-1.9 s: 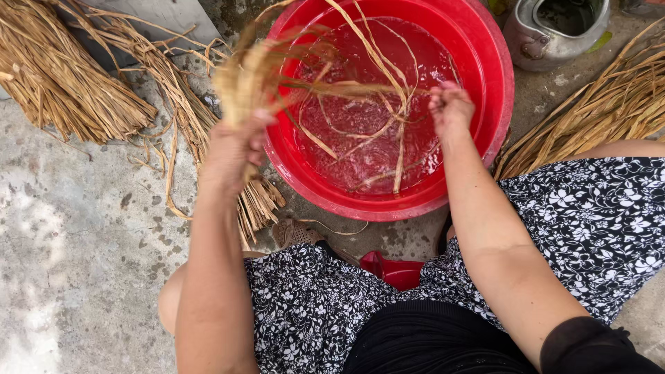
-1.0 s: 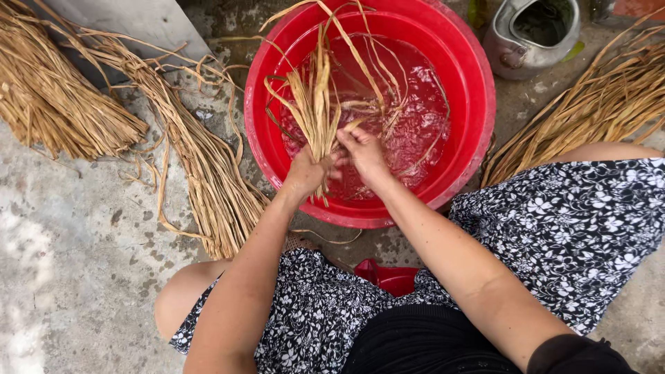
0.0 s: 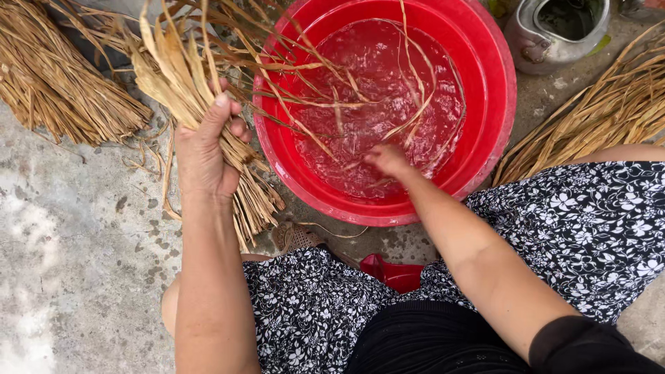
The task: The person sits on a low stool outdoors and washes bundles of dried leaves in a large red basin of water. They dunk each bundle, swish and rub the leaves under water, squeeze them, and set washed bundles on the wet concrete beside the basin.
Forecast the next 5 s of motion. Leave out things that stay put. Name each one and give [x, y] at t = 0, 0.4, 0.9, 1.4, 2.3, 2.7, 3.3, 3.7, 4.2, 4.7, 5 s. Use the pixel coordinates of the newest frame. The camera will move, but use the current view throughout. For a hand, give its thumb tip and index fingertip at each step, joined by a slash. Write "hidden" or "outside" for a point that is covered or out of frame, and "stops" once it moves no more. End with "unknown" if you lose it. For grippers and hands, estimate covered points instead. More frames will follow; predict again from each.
bundle of dried leaves: [192, 83] [266, 89] [341, 108] [157, 84] [324, 94] [319, 100] [316, 106] [204, 71] [319, 91] [300, 99] [168, 86]
left hand: [224, 96]/[221, 82] [301, 125]/[299, 117] [352, 153]/[350, 147] [196, 100]/[187, 80] [343, 130]/[340, 117] [336, 136]/[333, 128] [328, 143]/[326, 148] [236, 93]/[234, 84] [343, 130]/[337, 116] [311, 135]/[307, 131] [194, 92]/[194, 86]
right hand: [361, 156]/[367, 146] [380, 146]/[382, 144] [386, 117]/[382, 108] [359, 141]/[368, 122] [397, 96]/[394, 93] [388, 101]/[391, 84] [412, 77]/[399, 85] [420, 119]/[416, 119] [375, 103]/[370, 102] [417, 92]/[408, 93] [408, 124]/[410, 131]

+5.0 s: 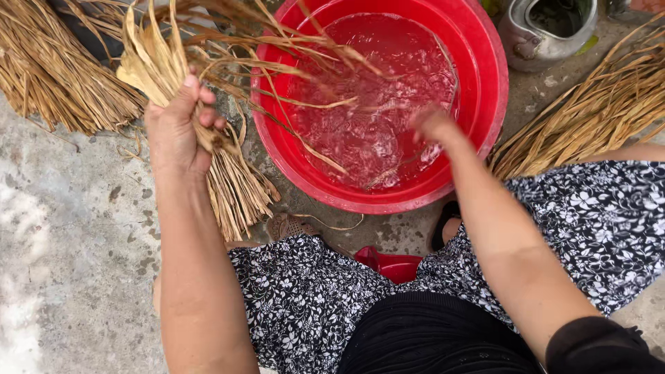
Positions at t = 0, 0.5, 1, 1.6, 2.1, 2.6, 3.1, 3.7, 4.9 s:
bundle of dried leaves: [166, 68] [277, 86] [290, 78] [345, 98] [215, 36] [355, 69] [360, 80] [363, 81] [366, 84]
left hand: [192, 75]/[192, 70] [302, 115]/[306, 116] [316, 108]/[317, 108] [352, 155]/[350, 152] [244, 53]/[249, 51] [388, 150]/[386, 154] [368, 124]/[383, 123] [370, 128]/[386, 136] [392, 136]/[381, 153]
right hand: [403, 120]/[405, 128] [413, 132]/[416, 128] [396, 92]/[425, 61] [363, 119]/[358, 119] [410, 87]/[390, 93] [403, 120]/[398, 122] [367, 125]/[370, 128] [372, 126]/[364, 129] [388, 105]/[378, 118]

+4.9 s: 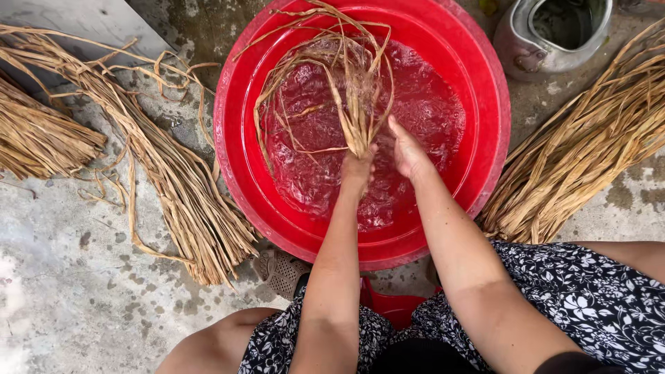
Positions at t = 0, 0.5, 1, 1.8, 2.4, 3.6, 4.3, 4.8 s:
bundle of dried leaves: [351, 88] [357, 86] [350, 84] [356, 97] [392, 69] [329, 114] [340, 126] [336, 127]
left hand: [382, 146]/[372, 161] [342, 135]/[359, 139] [338, 124]/[361, 127] [381, 170]/[375, 176] [422, 154]/[412, 147] [352, 135]/[359, 134] [361, 152]/[363, 154] [370, 171]/[373, 164]
right hand: [376, 118]/[367, 127] [354, 141]/[359, 142] [347, 133]/[340, 118] [368, 121]/[380, 117] [392, 63]/[388, 81] [362, 139]/[354, 153] [364, 157]/[385, 141] [364, 165]/[367, 160]

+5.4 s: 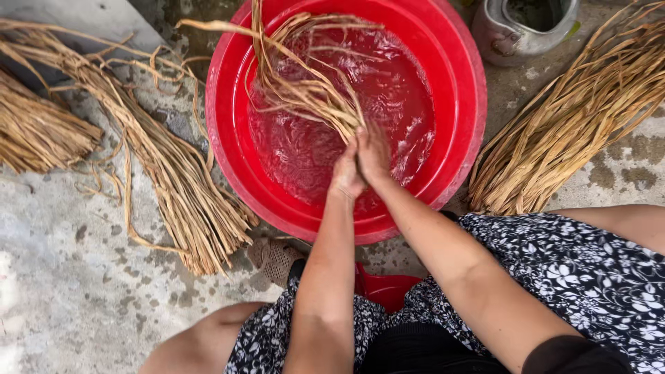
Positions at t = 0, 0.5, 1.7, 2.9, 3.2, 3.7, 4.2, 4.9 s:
bundle of dried leaves: [317, 99] [313, 96] [340, 112] [460, 44] [392, 77] [411, 109] [460, 40] [415, 90]
left hand: [344, 139]/[360, 135] [337, 136]/[352, 135] [355, 150]/[352, 147] [256, 98]/[279, 95] [350, 77]/[389, 68] [290, 77]/[295, 79] [306, 94]/[325, 110] [339, 113]/[337, 120]
right hand: [355, 122]/[361, 115] [349, 121]/[354, 103] [392, 130]/[394, 131] [593, 43]/[588, 39] [445, 102]/[449, 99] [486, 132]/[467, 109] [528, 74]/[526, 60] [475, 107]/[472, 108]

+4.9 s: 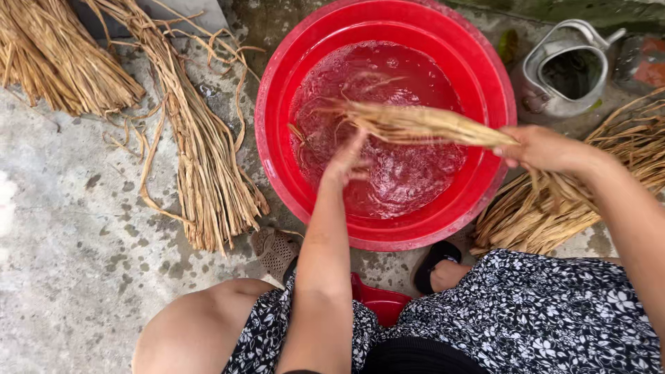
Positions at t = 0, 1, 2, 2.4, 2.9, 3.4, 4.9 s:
bundle of dried leaves: [442, 125] [471, 78] [527, 45] [522, 54] [523, 55] [519, 51] [512, 43]
left hand: [366, 129]/[361, 136] [314, 154]/[309, 153] [126, 55]/[133, 52] [94, 59]/[102, 59] [79, 57]/[85, 58] [94, 62]/[102, 60] [273, 62]/[275, 58]
right hand: [495, 152]/[490, 153] [515, 91]/[520, 89] [578, 69]/[576, 60] [561, 73]/[555, 69] [567, 75]/[561, 70] [572, 74]/[566, 64] [557, 74]/[555, 73]

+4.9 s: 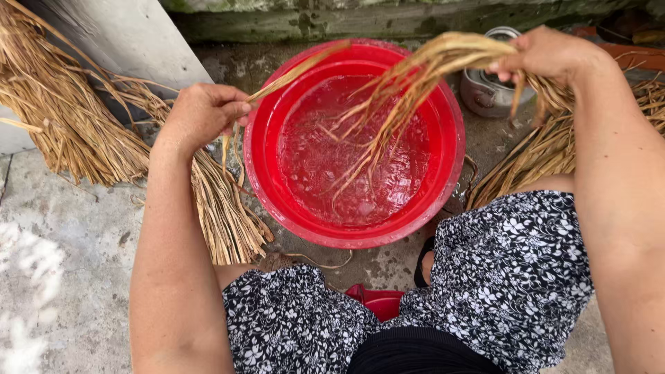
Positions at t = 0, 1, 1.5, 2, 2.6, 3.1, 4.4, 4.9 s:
bundle of dried leaves: [442, 54] [365, 108] [420, 56] [627, 177] [551, 181] [554, 163] hidden hidden
left hand: [249, 107]/[252, 103] [308, 109]/[308, 110] [250, 79]/[250, 66] [210, 91]/[206, 79] [219, 109]/[220, 94] [214, 134]/[211, 119] [270, 215]/[249, 222] [242, 203]/[226, 208]
right hand: [494, 70]/[493, 70] [379, 134]/[367, 115] [563, 59]/[566, 41] [625, 153]/[627, 148] [504, 201]/[544, 200] [546, 102]/[557, 81] [480, 159]/[464, 138] [447, 146]/[430, 126]

